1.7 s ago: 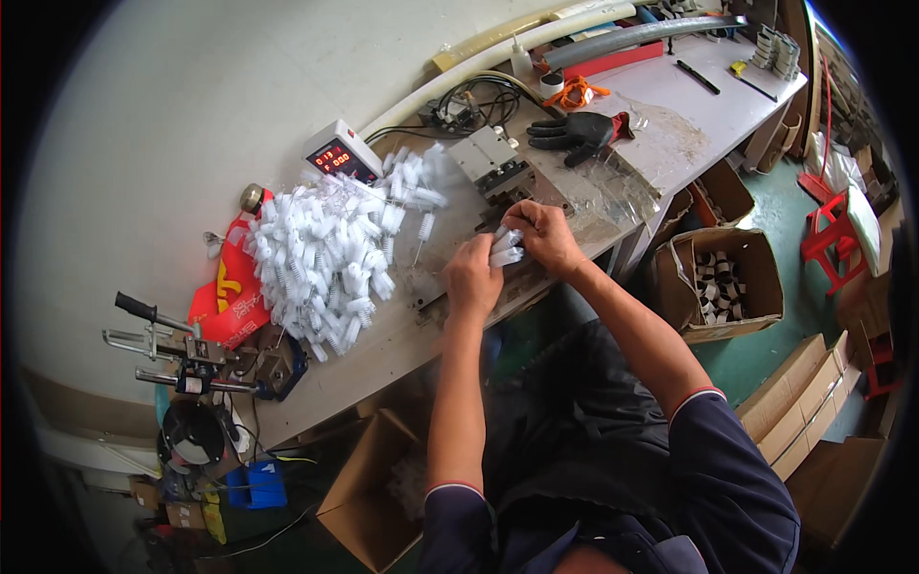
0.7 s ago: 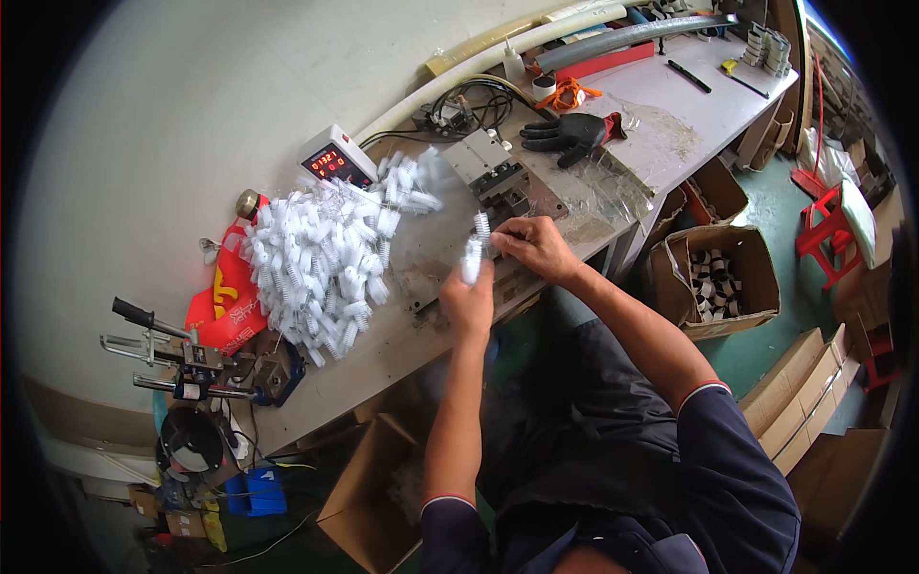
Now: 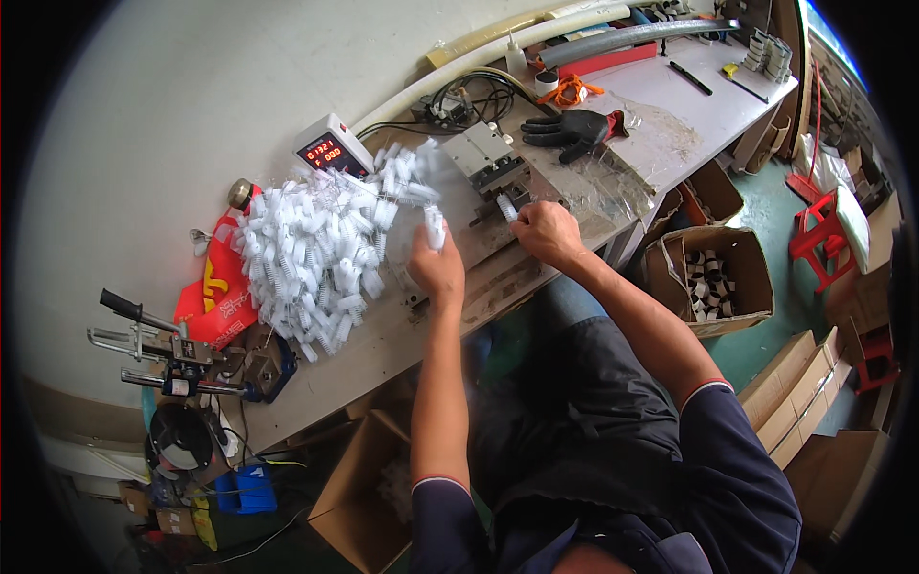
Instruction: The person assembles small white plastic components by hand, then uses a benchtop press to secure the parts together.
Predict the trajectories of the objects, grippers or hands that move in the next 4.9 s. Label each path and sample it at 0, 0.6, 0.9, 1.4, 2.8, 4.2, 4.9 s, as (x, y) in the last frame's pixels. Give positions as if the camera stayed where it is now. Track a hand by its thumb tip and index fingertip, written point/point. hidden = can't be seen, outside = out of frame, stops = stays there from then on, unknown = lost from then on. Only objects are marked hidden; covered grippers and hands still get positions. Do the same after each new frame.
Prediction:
bunch of small white brushes: (434, 227) (443, 225) (441, 225) (459, 222) (473, 239) (445, 319) hidden
left hand: (445, 222)/(442, 229) (448, 223)/(442, 227) (444, 229)/(441, 227) (454, 229)/(450, 221) (469, 241)/(466, 234) (444, 329)/(436, 319) (352, 395)/(345, 389)
right hand: (517, 225)/(524, 230) (521, 219)/(527, 221) (522, 218)/(527, 221) (514, 212)/(526, 218) (514, 217)/(512, 206) (509, 208)/(514, 220) (509, 215)/(514, 218)

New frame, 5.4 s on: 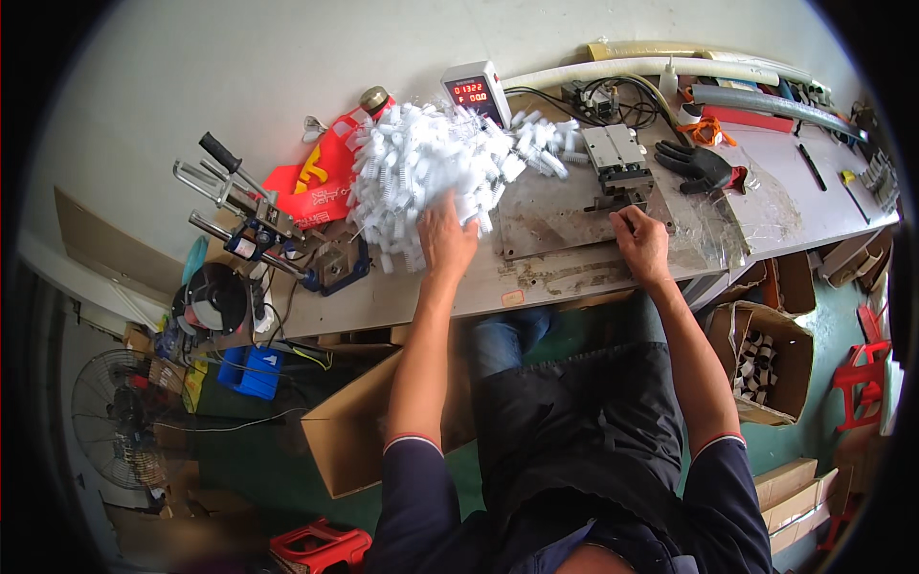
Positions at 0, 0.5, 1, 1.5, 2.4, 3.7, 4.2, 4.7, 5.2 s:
small white wire-stem brush: hidden (433, 220) (414, 227) (535, 242) (542, 196) (557, 199) (584, 199) (612, 199) (638, 200)
small white wire-stem brush: hidden hidden hidden (574, 203) (622, 216) hidden (603, 214) (600, 212) (618, 214)
left hand: (472, 220)/(450, 191) (443, 213)/(436, 208) (425, 214)/(424, 210) (548, 234)/(547, 229) (559, 194)/(556, 190) (564, 195)/(559, 190) (591, 213)/(597, 200) (596, 216)/(597, 200) (586, 214)/(599, 198)

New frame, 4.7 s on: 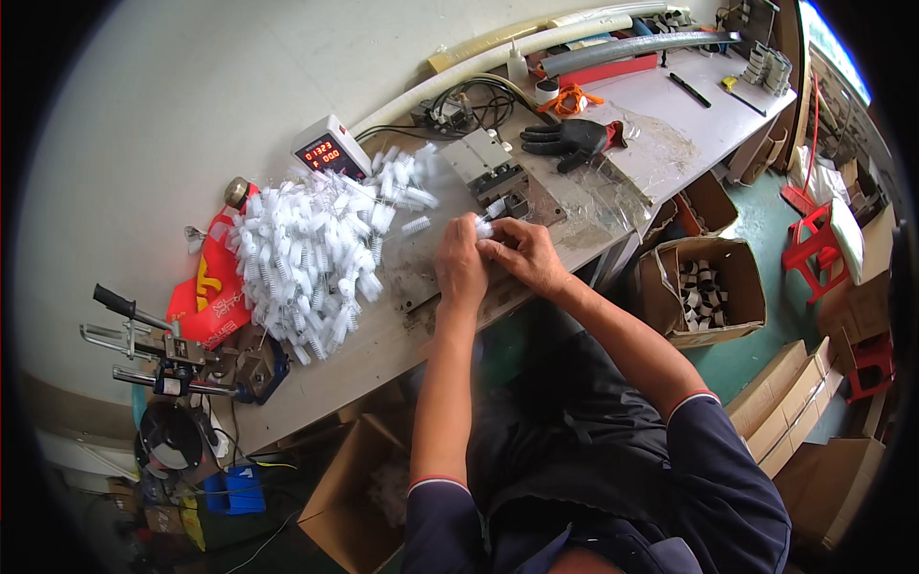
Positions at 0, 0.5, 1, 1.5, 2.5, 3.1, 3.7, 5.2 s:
small white wire-stem brush: (490, 211) (517, 201) (518, 211) (510, 208) (494, 204) (509, 218) (506, 207) hidden
small white wire-stem brush: (482, 228) (501, 223) (432, 202) (441, 198) (450, 201) (430, 205) (432, 199) (459, 207)
left hand: (481, 234)/(475, 217) (470, 235)/(476, 215) (426, 236)/(424, 219) (423, 231)/(430, 220) (457, 231)/(466, 228) (432, 233)/(432, 223) (433, 232)/(435, 226) (439, 232)/(436, 228)
right hand: (481, 248)/(489, 238) (525, 194)/(520, 208) (521, 209)/(527, 206) (497, 234)/(497, 227) (447, 225)/(455, 228) (513, 233)/(526, 240) (512, 222)/(522, 227) (510, 216)/(522, 223)

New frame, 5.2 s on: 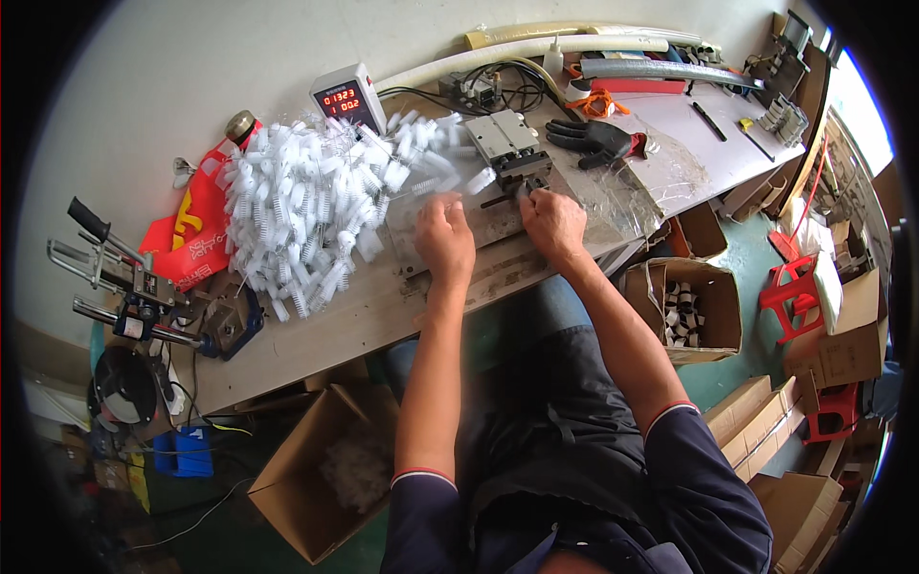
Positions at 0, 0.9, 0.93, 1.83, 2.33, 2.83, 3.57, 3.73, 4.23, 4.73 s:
small white wire-stem brush: hidden hidden hidden (503, 187) (516, 192) (514, 193) (525, 195) (511, 208) (407, 318) (363, 353)
small white wire-stem brush: (480, 181) (512, 187) (509, 188) (479, 193) (531, 226) (556, 243) (363, 381) (322, 445) hidden hidden
left hand: (454, 202)/(452, 198) (489, 209)/(488, 205) (487, 210)/(485, 206) (463, 216)/(465, 212) (497, 240)/(500, 233) (517, 253)/(524, 245) (369, 404)/(365, 397) (341, 464)/(334, 458) (383, 374)/(390, 362) (366, 361)/(381, 350)
right hand: (526, 201)/(535, 210) (523, 199)/(532, 210) (523, 200)/(532, 211) (522, 204)/(518, 194) (507, 216)/(510, 207) (510, 214)/(520, 212) (526, 209)/(521, 201) (517, 219)/(510, 215) (422, 325)/(403, 302) (378, 361)/(370, 343)

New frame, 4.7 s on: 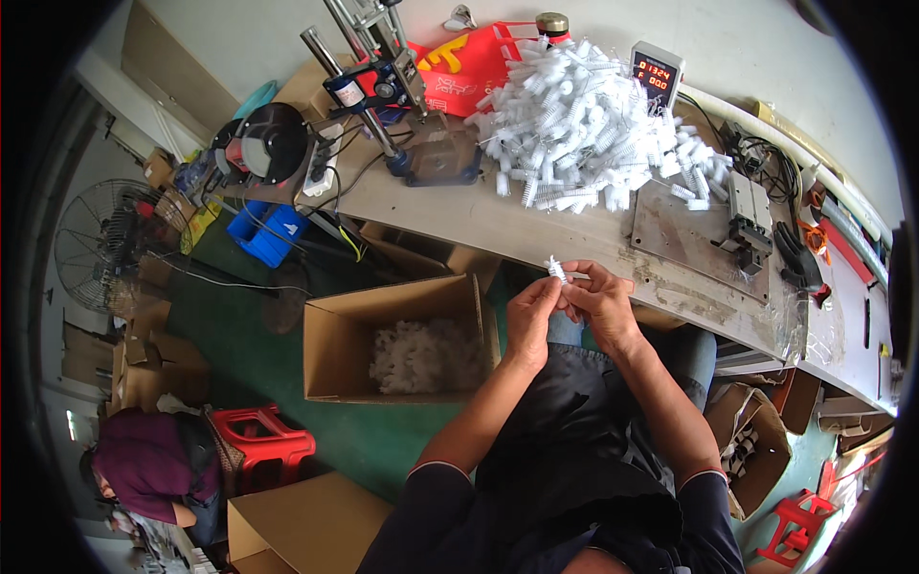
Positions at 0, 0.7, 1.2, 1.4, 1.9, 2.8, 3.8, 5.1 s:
small white wire-stem brush: (556, 271) (438, 155) (442, 144) (443, 147) (449, 146) (443, 153) (439, 154) hidden
press lever with black grip: hidden hidden hidden hidden outside (507, 77) (499, 91) outside
left hand: (556, 278)/(570, 281) (439, 164)/(445, 163) (439, 153)/(450, 159) (442, 153)/(448, 155) (449, 152)/(455, 154) (442, 155)/(450, 154) (439, 156)/(446, 157) (618, 247)/(625, 241)
right hand: (565, 286)/(563, 268) (558, 211)/(556, 193) (504, 66)/(501, 55) outside outside (493, 88)/(508, 82) (485, 100)/(495, 93) (711, 283)/(713, 281)

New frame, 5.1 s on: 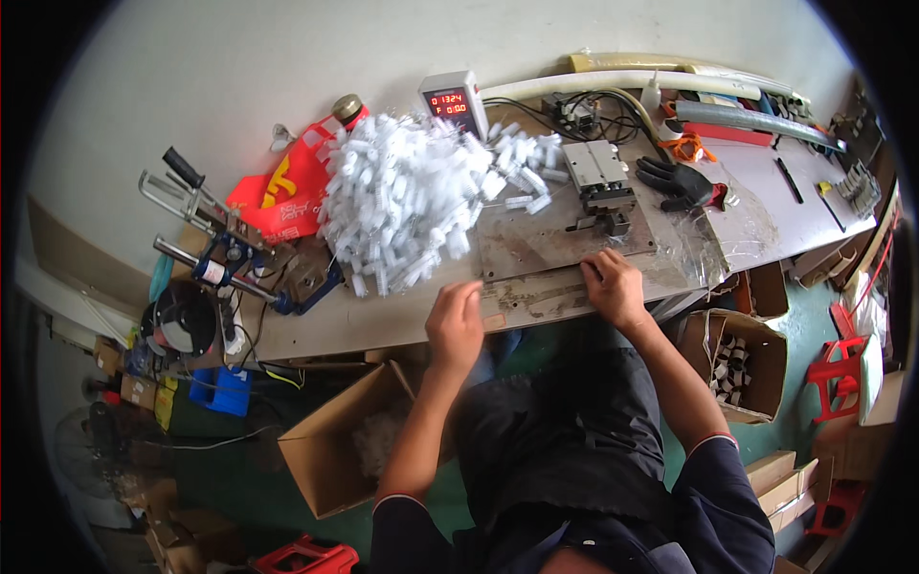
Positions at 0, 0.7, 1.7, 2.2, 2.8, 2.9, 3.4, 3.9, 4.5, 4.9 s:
small white wire-stem brush: hidden (511, 231) (606, 232) (606, 228) (608, 225) (609, 226) hidden hidden (597, 227) (600, 232)
left hand: (472, 292)/(475, 284) (501, 242)/(507, 227) (532, 225)/(534, 215) (535, 226)/(537, 219) (537, 224)/(539, 218) (537, 225)/(539, 218) (539, 223)/(540, 216) (577, 233)/(577, 228) (566, 234)/(566, 231) (574, 239)/(575, 234)
right hand: (588, 266)/(589, 263) (589, 267)/(591, 262) (614, 250)/(616, 257) (609, 245)/(614, 252) (612, 243)/(618, 250) (612, 244)/(619, 251) (612, 234)/(620, 244) (609, 235)/(616, 248) (614, 235)/(617, 231) (611, 232)/(605, 223)

